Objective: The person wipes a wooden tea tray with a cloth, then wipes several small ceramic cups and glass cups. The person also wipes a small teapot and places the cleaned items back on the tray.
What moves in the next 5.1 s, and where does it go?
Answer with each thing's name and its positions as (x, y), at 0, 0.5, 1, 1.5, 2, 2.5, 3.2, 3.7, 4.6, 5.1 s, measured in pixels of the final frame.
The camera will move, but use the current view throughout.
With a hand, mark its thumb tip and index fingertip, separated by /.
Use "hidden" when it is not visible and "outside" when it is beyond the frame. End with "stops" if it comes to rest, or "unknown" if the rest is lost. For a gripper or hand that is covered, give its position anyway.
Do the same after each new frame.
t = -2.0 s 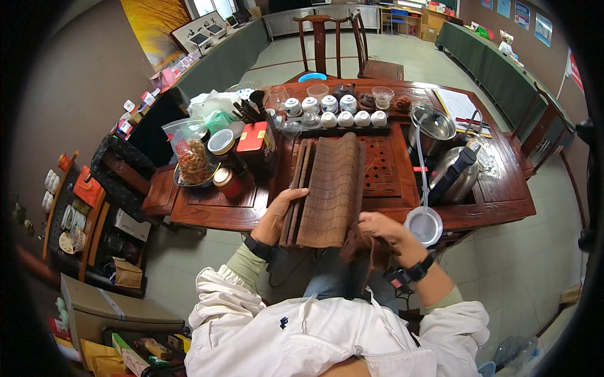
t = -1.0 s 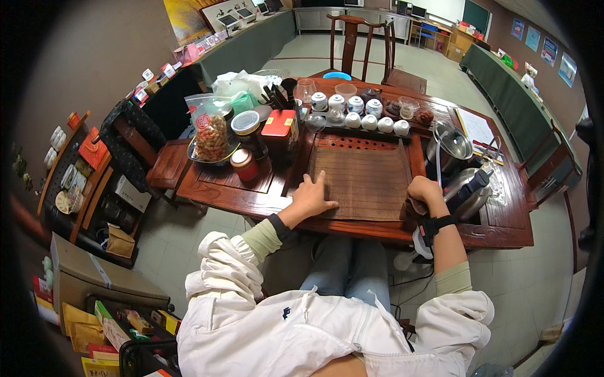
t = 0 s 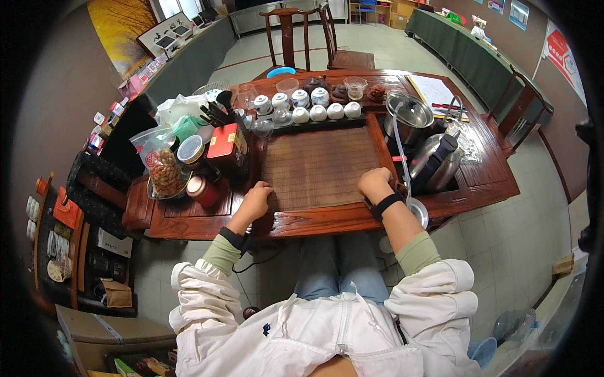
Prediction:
brown cloth: (370, 202) (372, 202) (371, 197) (369, 199) (372, 200) (376, 199) (312, 202) (255, 212) (257, 217) (257, 216)
left hand: (263, 201)/(272, 191) (266, 199)/(273, 186) (269, 195)/(270, 184) (292, 206)/(298, 182) (287, 203)/(297, 183) (292, 205)/(296, 184) (315, 215)/(298, 177) (252, 213)/(244, 197) (255, 222)/(247, 205) (256, 222)/(247, 205)
right hand: (369, 187)/(371, 185) (368, 185)/(371, 184) (373, 185)/(374, 184) (365, 182)/(368, 180) (367, 186)/(368, 180) (373, 186)/(376, 183) (314, 182)/(313, 174) (296, 189)/(297, 190) (250, 107)/(252, 108) (250, 101)/(255, 104)

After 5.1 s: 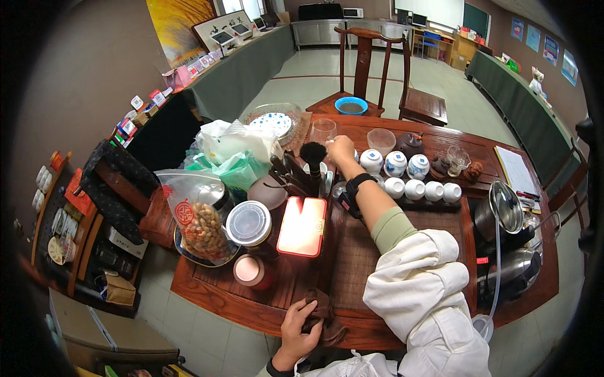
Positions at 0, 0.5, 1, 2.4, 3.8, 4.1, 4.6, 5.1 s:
brown cloth: (324, 317) (324, 319) (317, 313) (343, 292) (317, 301) (318, 302) (317, 305) (318, 308)
clear glass pitcher with handle: (324, 133) (375, 129) (368, 257) (380, 313) (364, 248) (356, 246) stops
left hand: (320, 321)/(315, 303) (318, 317)/(314, 299) (311, 310)/(301, 294) (352, 261)/(362, 256) (315, 288)/(303, 277) (321, 293)/(310, 282) (321, 296)/(310, 284) (320, 300)/(309, 288)
right hand: (325, 142)/(330, 147) (387, 141)/(386, 148) (393, 257)/(388, 266) (409, 292)/(401, 310) (374, 242)/(382, 251) (366, 246)/(374, 253) (373, 260)/(383, 245) (402, 164)/(404, 158)

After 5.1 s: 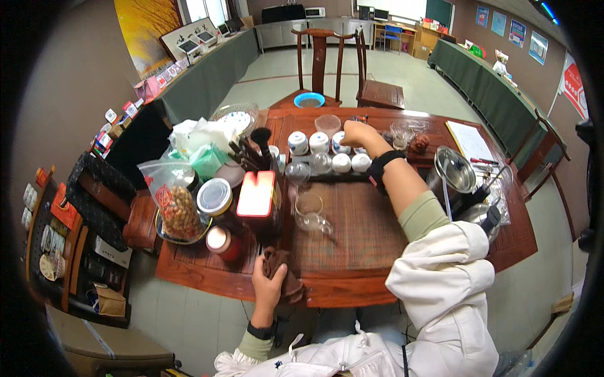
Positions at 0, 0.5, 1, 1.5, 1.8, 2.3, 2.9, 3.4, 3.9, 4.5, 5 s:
brown cloth: (283, 273) (283, 278) (281, 277) (281, 262) (333, 249) (336, 258) (329, 256) (343, 268) (330, 262) (331, 258) (294, 265)
frosted glass cup: (327, 124) (325, 125) (330, 112) (368, 176) (346, 231) (353, 251) (346, 236) (355, 240) (356, 253) (360, 221) (351, 210)
left hand: (284, 265)/(273, 255) (284, 271)/(271, 262) (282, 271)/(269, 262) (279, 262)/(266, 252) (335, 254)/(316, 235) (327, 234)/(333, 226) (334, 248)/(339, 237) (330, 239)/(334, 235) (328, 229)/(339, 229) (316, 235)/(317, 234) (278, 249)/(275, 245)
right hand: (346, 142)/(349, 137) (316, 130)/(332, 113) (320, 121)/(337, 103) (357, 174)/(374, 152) (338, 242)/(357, 211) (346, 266)/(354, 226) (334, 248)/(351, 208) (343, 250)/(356, 212) (349, 263)/(354, 221) (356, 220)/(366, 188) (345, 224)/(353, 184)

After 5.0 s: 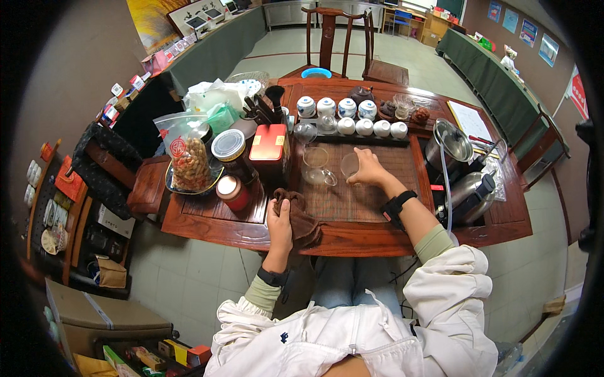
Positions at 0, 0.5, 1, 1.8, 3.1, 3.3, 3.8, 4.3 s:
brown cloth: (298, 217) (298, 221) (297, 223) (294, 227) (304, 222) (302, 213) (332, 191) (334, 201)
dark clay teapot with red cord: (361, 95) (361, 95) (361, 95) (365, 101) (383, 100) (383, 149) (360, 193) (357, 205)
left hand: (285, 199)/(281, 198) (283, 205)/(277, 199) (283, 213)/(281, 207) (277, 215)/(273, 212) (287, 204)/(289, 203) (280, 197)/(288, 195) (323, 191)/(327, 186) (334, 194)/(335, 191)
right hand: (347, 183)/(356, 147) (357, 164)/(368, 133) (383, 84)/(380, 81) (379, 95)/(379, 96) (403, 111)/(411, 115) (400, 160)/(409, 170) (374, 207)/(382, 208) (371, 218)/(378, 217)

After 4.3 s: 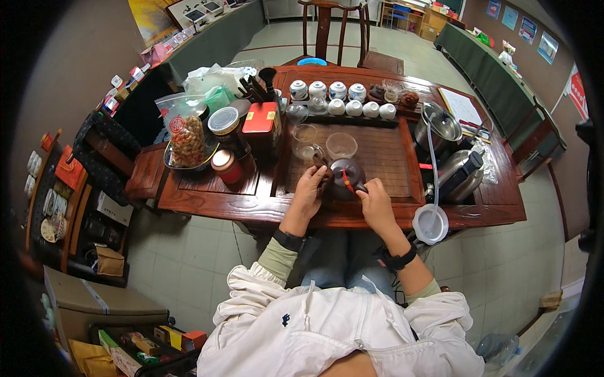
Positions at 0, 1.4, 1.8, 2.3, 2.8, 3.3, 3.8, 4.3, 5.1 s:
brown cloth: (323, 174) (316, 179) (307, 179) (319, 178) (317, 178) (330, 183) (314, 166) (326, 182) (320, 173)
dark clay teapot with red cord: (344, 178) (342, 193) (334, 195) (343, 188) (342, 186) (347, 177) (346, 180) (349, 176) (345, 181)
left hand: (322, 167)/(323, 166) (301, 164)/(319, 170) (294, 170)/(311, 171) (322, 167)/(318, 164) (316, 167)/(317, 164) (343, 188)/(320, 178) (315, 162)/(318, 158) (335, 182)/(321, 173) (319, 167)/(327, 163)
right hand: (358, 190)/(365, 190) (364, 186)/(368, 199) (355, 192)/(359, 201) (353, 192)/(364, 198) (355, 187)/(362, 198) (356, 181)/(364, 196) (358, 184)/(364, 199) (364, 179)/(369, 196) (368, 184)/(368, 201)

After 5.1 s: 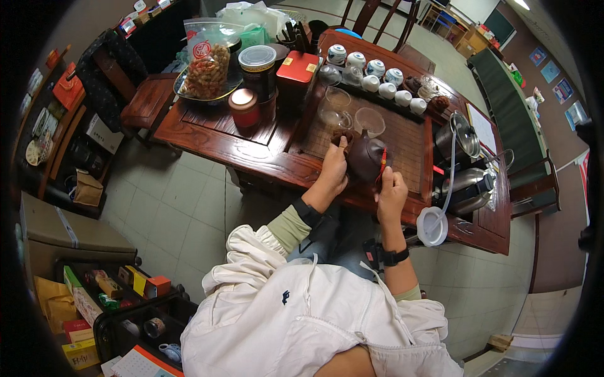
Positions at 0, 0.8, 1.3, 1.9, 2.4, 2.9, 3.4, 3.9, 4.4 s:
brown cloth: (342, 142) (369, 174) (364, 170) (361, 175) (359, 174) (359, 174) (362, 168) (377, 179) (383, 161)
dark clay teapot with red cord: (366, 158) (386, 157) (388, 157) (383, 152) (381, 152) (381, 150) (371, 144) (369, 137) (373, 142)
left hand: (344, 136)/(351, 135) (362, 182)/(370, 166) (379, 140)/(382, 151) (377, 143)/(377, 151) (377, 142)/(375, 152) (374, 140)/(375, 148) (367, 134)/(369, 144) (365, 130)/(365, 131) (374, 140)/(372, 138)
right hand: (388, 168)/(382, 186) (400, 164)/(393, 181) (395, 165)/(394, 180) (386, 168)/(400, 169) (398, 160)/(403, 163) (398, 164)/(405, 157) (372, 180)/(381, 172) (393, 181)/(396, 183) (380, 167)/(389, 155)

